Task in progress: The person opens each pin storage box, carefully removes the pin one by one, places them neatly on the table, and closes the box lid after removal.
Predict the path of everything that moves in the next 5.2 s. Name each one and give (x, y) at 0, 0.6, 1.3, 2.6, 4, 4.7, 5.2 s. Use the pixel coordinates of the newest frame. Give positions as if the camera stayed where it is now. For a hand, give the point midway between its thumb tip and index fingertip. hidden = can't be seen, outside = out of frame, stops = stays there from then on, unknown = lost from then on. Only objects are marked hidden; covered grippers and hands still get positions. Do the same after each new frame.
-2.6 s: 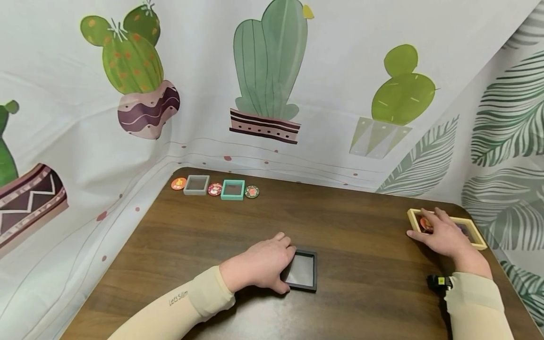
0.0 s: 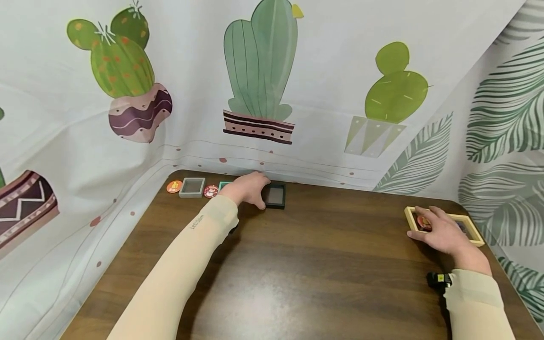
yellow pin storage box: (424, 221) (421, 221) (378, 225) (301, 267) (301, 276) stops
round orange-red pin: (423, 222) (421, 222) (378, 226) (300, 269) (299, 277) stops
left hand: (261, 194) (261, 194) (261, 194) (261, 196) (269, 196) (266, 243) (281, 276)
right hand: (406, 219) (404, 219) (359, 223) (286, 268) (285, 275) (300, 275) (303, 279)

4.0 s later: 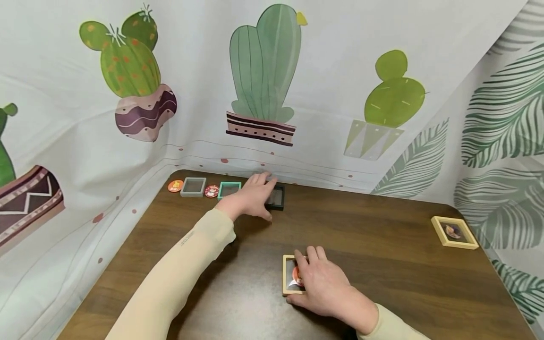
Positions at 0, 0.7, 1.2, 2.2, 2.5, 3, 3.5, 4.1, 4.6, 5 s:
left hand: (269, 197) (266, 242) (280, 275) (279, 285) (279, 285) (278, 285) (278, 284) (282, 281) (287, 274) (287, 275)
right hand: (285, 274) (299, 274) (302, 278) (300, 281) (300, 282) (301, 282) (300, 283) (304, 269) (306, 260) (307, 255)

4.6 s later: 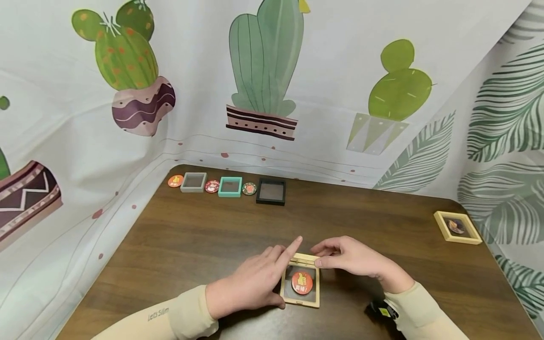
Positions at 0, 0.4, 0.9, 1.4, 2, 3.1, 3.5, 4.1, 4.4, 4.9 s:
left hand: (289, 271) (289, 271) (289, 270) (288, 270) (288, 270) (286, 262) (291, 277) (297, 283) stops
right hand: (308, 256) (309, 251) (308, 244) (308, 257) (308, 274) stops

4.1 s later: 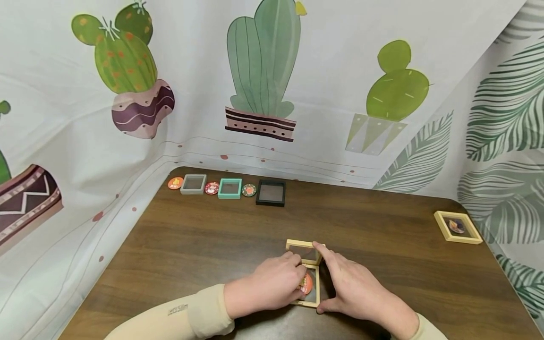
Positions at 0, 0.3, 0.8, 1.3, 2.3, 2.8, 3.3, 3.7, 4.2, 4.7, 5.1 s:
round orange-red pin: (305, 283) (307, 284) (307, 285) (296, 259) (300, 198) stops
left hand: (296, 284) (296, 284) (297, 288) (296, 261) (295, 200) (295, 199) (295, 200) (300, 194) (299, 208) (285, 240) (286, 240)

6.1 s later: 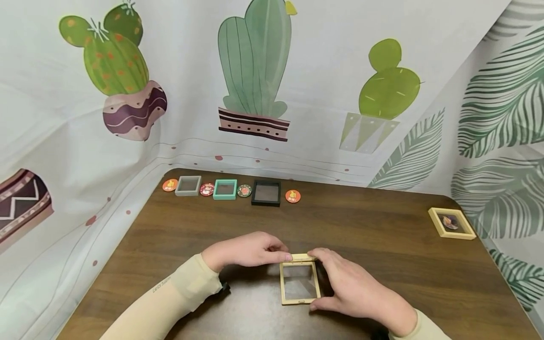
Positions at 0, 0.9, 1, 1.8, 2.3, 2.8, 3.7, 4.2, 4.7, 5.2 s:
left hand: (284, 257) (283, 278) (284, 278) (283, 285) stops
right hand: (303, 278) (299, 279) (300, 279) (298, 282) (298, 282) (298, 282) (298, 282) (322, 250) (401, 214) (442, 219)

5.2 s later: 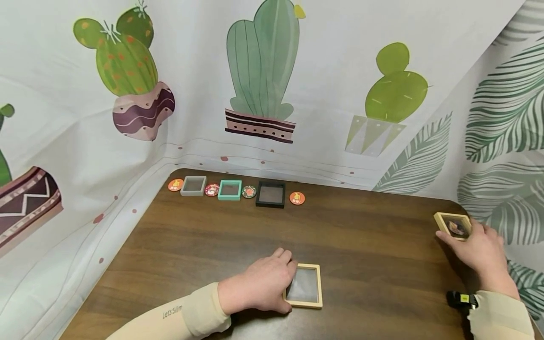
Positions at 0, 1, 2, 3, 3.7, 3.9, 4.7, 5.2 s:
yellow pin storage box: (303, 285) (317, 270) (327, 200) stops
yellow storage box with dark pin: (456, 228) (457, 228) (457, 227) (457, 227) (456, 227) (456, 227) (397, 217) (332, 242)
left hand: (286, 285) (300, 269) (313, 200) (311, 209) (290, 267) (290, 271) (289, 265) (288, 262)
right hand: (448, 224) (449, 229) (451, 229) (451, 229) (451, 230) (450, 230) (394, 219) (330, 244)

